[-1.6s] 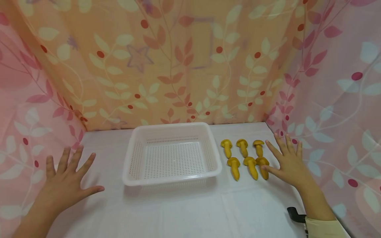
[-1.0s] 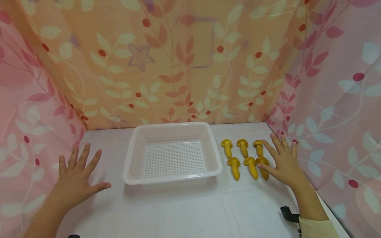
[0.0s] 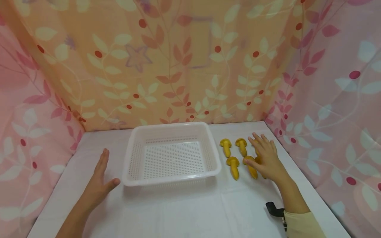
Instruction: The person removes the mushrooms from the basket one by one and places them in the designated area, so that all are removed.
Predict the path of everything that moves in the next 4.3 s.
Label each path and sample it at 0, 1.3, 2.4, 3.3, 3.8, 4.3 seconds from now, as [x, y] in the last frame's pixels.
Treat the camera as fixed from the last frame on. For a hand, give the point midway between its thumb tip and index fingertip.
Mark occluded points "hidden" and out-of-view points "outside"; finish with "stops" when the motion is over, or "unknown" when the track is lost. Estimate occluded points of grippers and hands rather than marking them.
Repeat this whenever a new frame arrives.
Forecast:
yellow toy mushroom: [234, 167] [234, 167] [234, 167] [234, 166] [235, 156] [226, 142]
left hand: [113, 165] [128, 170] [128, 173] stops
right hand: [246, 151] [237, 155] [234, 159] [234, 156] [236, 146] [227, 132]

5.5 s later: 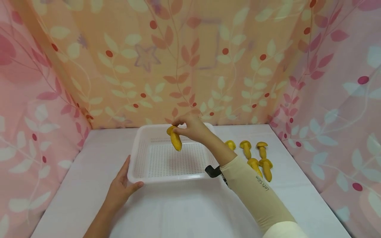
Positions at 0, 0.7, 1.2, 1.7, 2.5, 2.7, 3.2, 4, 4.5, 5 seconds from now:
yellow toy mushroom: [175, 138] [153, 155] [151, 163] [153, 169] [155, 169] stops
right hand: [170, 129] [148, 148] [146, 154] [148, 161] [150, 163] [149, 162] [147, 156] [170, 150] [194, 146] [213, 140]

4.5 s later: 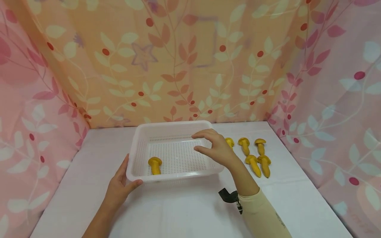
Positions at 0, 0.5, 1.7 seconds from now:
right hand: [193, 144] [211, 138] [230, 136]

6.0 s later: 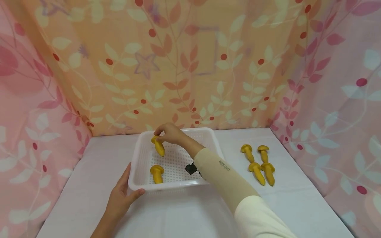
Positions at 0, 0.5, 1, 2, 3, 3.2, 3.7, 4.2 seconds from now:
yellow toy mushroom: [158, 145] [156, 150] [156, 155] stops
right hand: [154, 139] [152, 142] [152, 148] [151, 151] [154, 139] [161, 139] [187, 146] [211, 152]

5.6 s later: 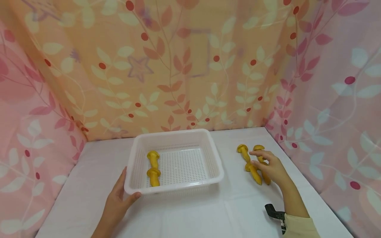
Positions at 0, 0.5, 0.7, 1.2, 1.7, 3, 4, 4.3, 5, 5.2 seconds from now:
yellow toy mushroom: [253, 172] [253, 172] [253, 172] [254, 172] [254, 173] [251, 170] [248, 166] [244, 159] [225, 151] [219, 149]
right hand: [252, 159] [252, 162] [252, 162] [250, 164] [250, 165] [252, 161] [251, 156] [247, 150] [224, 140] [217, 138]

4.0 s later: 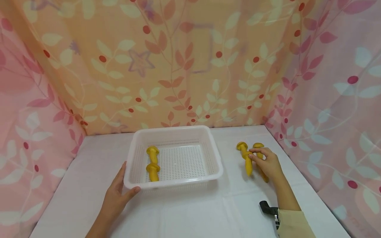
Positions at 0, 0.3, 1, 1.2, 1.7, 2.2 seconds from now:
yellow toy mushroom: [248, 163] [244, 157] [226, 147] [221, 144] [201, 136] [184, 144]
right hand: [250, 153] [247, 148] [224, 137] [217, 135] [197, 127] [180, 134]

